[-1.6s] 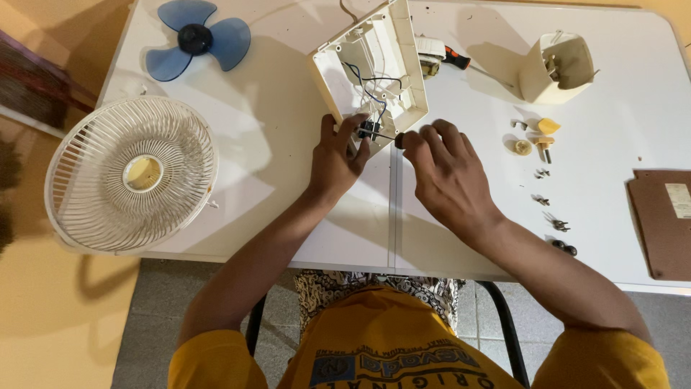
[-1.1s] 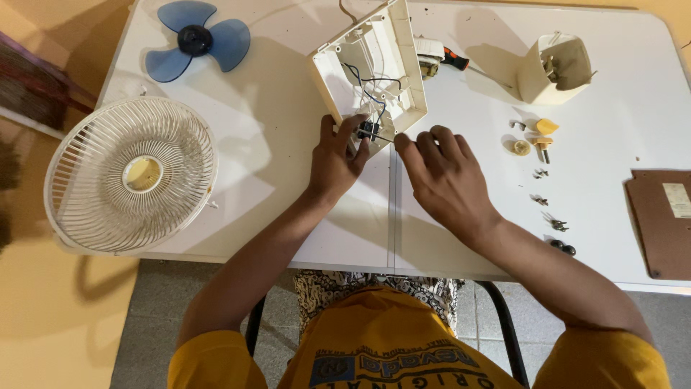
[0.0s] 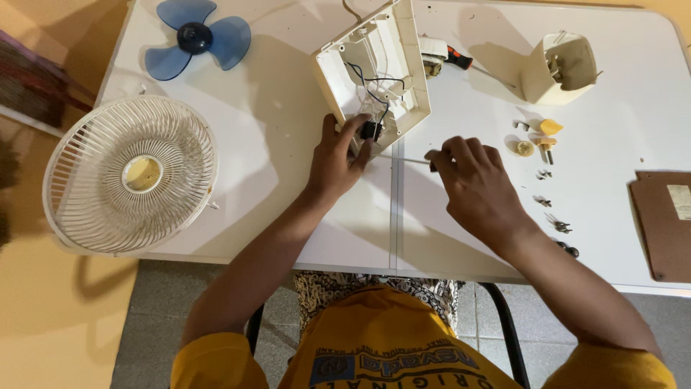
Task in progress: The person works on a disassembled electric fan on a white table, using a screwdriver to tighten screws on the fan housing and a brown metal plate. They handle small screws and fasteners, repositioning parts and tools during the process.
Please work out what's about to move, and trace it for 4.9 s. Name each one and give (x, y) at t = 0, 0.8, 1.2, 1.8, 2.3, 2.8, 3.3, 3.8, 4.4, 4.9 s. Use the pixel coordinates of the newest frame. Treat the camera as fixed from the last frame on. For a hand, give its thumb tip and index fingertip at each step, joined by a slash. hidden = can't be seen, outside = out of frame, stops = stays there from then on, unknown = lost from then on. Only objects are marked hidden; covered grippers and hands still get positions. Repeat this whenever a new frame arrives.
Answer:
black-handled screwdriver with orange trim: (431, 162) (398, 199) stops
small dark screws: hidden hidden hidden hidden hidden hidden hidden (413, 149) (626, 247) (609, 266)
left hand: (369, 140)/(368, 114) (358, 141)/(351, 104) (357, 140)/(353, 104) (356, 143)/(355, 105) (359, 140)/(356, 105) (359, 142)/(356, 106) (360, 140)/(353, 103) (408, 157)/(412, 140) (580, 251)/(585, 238) (578, 271)/(587, 263)
right hand: (458, 180)/(434, 159) (384, 156)/(382, 151) (366, 134)/(368, 131) (362, 143)/(363, 136) (366, 139)/(366, 131) (366, 137)/(368, 131) (375, 134)/(367, 126) (425, 158)/(414, 147) (624, 251)/(627, 244) (610, 275)/(605, 265)

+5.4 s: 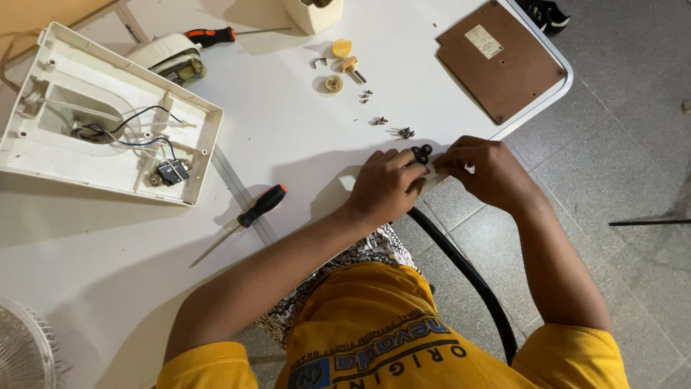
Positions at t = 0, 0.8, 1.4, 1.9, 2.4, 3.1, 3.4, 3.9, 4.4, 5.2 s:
cream plastic fan base housing: (110, 117) (110, 117) (110, 117) (110, 117) (110, 117) (100, 116) (90, 115) (87, 118) (78, 121) (68, 129)
black fan switch with wires: (172, 172) (172, 172) (172, 172) (172, 172) (172, 172) (148, 174) (140, 173) (140, 177) (139, 181) (128, 186)
small dark screws: (434, 165) (430, 171) (432, 174) hidden hidden (414, 187) stops
left hand: (421, 183)/(423, 171) (421, 178)/(418, 175) (425, 176)/(420, 176) (408, 175)/(402, 169) (218, 168)/(208, 167) (128, 197)/(107, 190) (103, 198)/(89, 191) (97, 200)/(89, 192) (97, 207)/(90, 193) (95, 205)/(85, 197)
right hand: (443, 168)/(436, 162) (441, 171)/(435, 164) (442, 176)/(439, 169) (432, 167)/(432, 160) (290, 172)/(290, 165) (155, 197)/(137, 167) (139, 195)/(125, 168) (133, 198)/(119, 175) (130, 205)/(109, 174) (149, 150)/(108, 131)

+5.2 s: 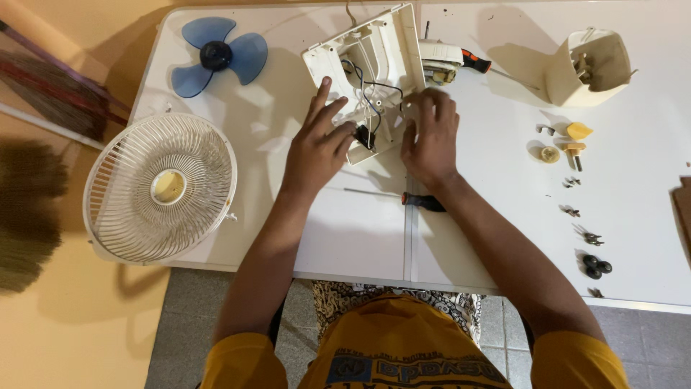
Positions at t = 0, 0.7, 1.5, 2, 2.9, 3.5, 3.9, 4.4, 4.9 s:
cream plastic fan base housing: (367, 78) (361, 93) (359, 92) (359, 92) (358, 89) (360, 77) (359, 77) (347, 80) (345, 76)
black fan switch with wires: (364, 136) (348, 143) (350, 146) (332, 117) (340, 101) (354, 58) (353, 52) (344, 19) (344, 19)
fan motor with cream cover: (442, 63) (442, 63) (442, 63) (442, 63) (442, 63) (442, 63) (442, 63) (442, 63) (417, 55)
left hand: (353, 138)/(354, 129) (362, 152)/(336, 140) (357, 147)/(344, 135) (343, 123)/(327, 99) (348, 108)/(340, 95) (356, 76)/(356, 67) (354, 79)/(356, 75) (315, 99)/(315, 70) (300, 105)/(302, 71)
right hand: (414, 124)/(410, 97) (408, 135)/(402, 126) (410, 134)/(403, 125) (389, 140)/(392, 127) (383, 104)/(383, 91) (376, 121)/(370, 95) (382, 123)/(370, 100) (379, 121)/(354, 79) (428, 83)/(408, 59)

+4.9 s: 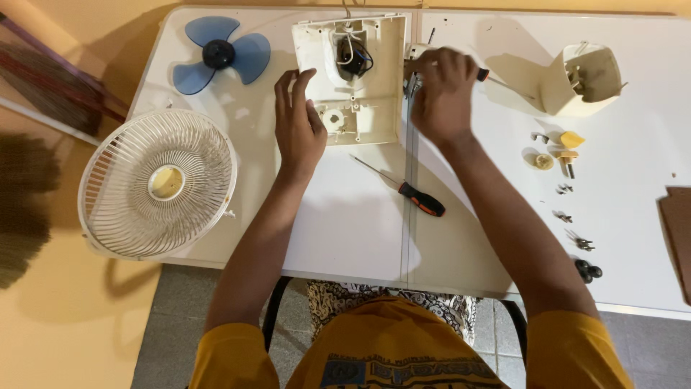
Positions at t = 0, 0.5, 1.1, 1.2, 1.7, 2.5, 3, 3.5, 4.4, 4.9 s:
cream plastic fan base housing: (351, 79) (339, 80) (339, 47) stops
black-handled screwdriver with orange trim: (406, 189) (406, 189) (406, 189) (406, 189) (406, 189) (414, 177) (453, 182) (464, 125) (485, 115) (485, 115)
orange and black screwdriver: (483, 75) (483, 75) (483, 75) (483, 75) (483, 75) (480, 89) stops
left hand: (305, 105)/(310, 71) (339, 112)/(294, 61) (384, 113)/(331, 40) (384, 108)/(333, 35) (403, 160)/(402, 138) (438, 211)/(425, 202) (420, 191)/(421, 185) (437, 136)/(442, 123) (441, 130)/(451, 97) (330, 152)/(329, 115)
right hand: (430, 91)/(411, 67) (433, 88)/(436, 53) (423, 76)/(428, 41) (422, 69)/(427, 35) (485, 75)/(482, 56) (500, 93)/(487, 85) (533, 84)/(523, 75) (626, 97)/(614, 96) (530, 139)/(530, 121) (390, 131)/(379, 105)

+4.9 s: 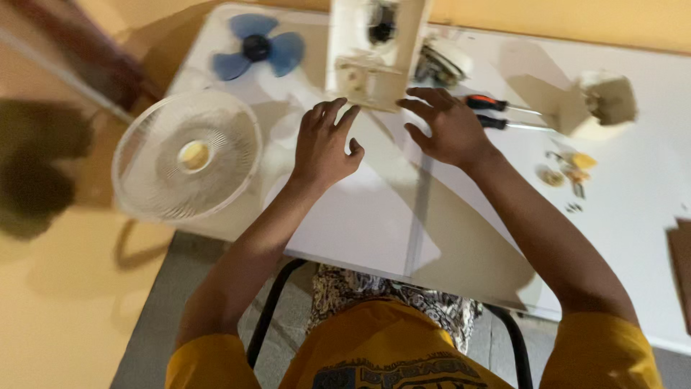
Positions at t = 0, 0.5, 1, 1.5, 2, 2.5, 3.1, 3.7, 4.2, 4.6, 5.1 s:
brown metal plate with label: (681, 265) (681, 265) (681, 265) (681, 265) (681, 265) (681, 265) outside outside (581, 143) (448, 141) (416, 178)
left hand: (349, 143)/(353, 107) (265, 156)/(255, 118) (297, 155)/(276, 103) (376, 157)/(371, 100) (513, 195)/(543, 139) (638, 240)/(673, 200) (672, 295)/outside outside (538, 115)/(532, 118) (403, 123)/(404, 100) (388, 166)/(378, 130)
right hand: (409, 128)/(401, 102) (312, 143)/(293, 120) (318, 152)/(305, 99) (400, 163)/(403, 110) (537, 204)/(569, 153) (690, 279)/outside outside outside (668, 171)/outside (505, 151)/(517, 117) (457, 189)/(478, 153)

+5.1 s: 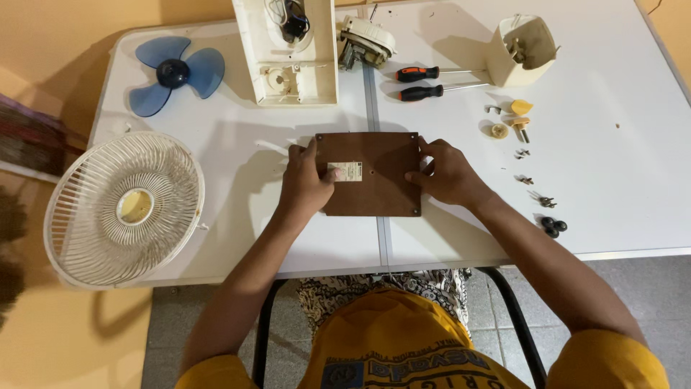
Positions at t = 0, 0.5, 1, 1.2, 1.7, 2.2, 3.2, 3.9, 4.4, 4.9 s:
brown metal plate with label: (369, 174) (364, 170) (355, 173) stops
black rubber foot: hidden hidden hidden hidden (552, 215) (562, 196) (358, 132) (362, 143) stops
left hand: (337, 171)/(317, 137) (331, 152)/(330, 122) (432, 152)/(437, 138) (510, 194)/(517, 179) (536, 209)/(536, 213) (560, 203)/(566, 195) (361, 138)/(353, 120) (364, 149)/(355, 141) (360, 150)/(347, 149) (363, 152)/(354, 147)
right hand: (409, 177)/(421, 137) (396, 184)/(408, 147) (474, 175)/(477, 154) (576, 196)/(569, 187) (592, 234)/(588, 224) (585, 212)/(580, 202) (367, 128)/(361, 137) (372, 146)/(369, 143) (373, 149)/(372, 139) (371, 140)/(365, 144)

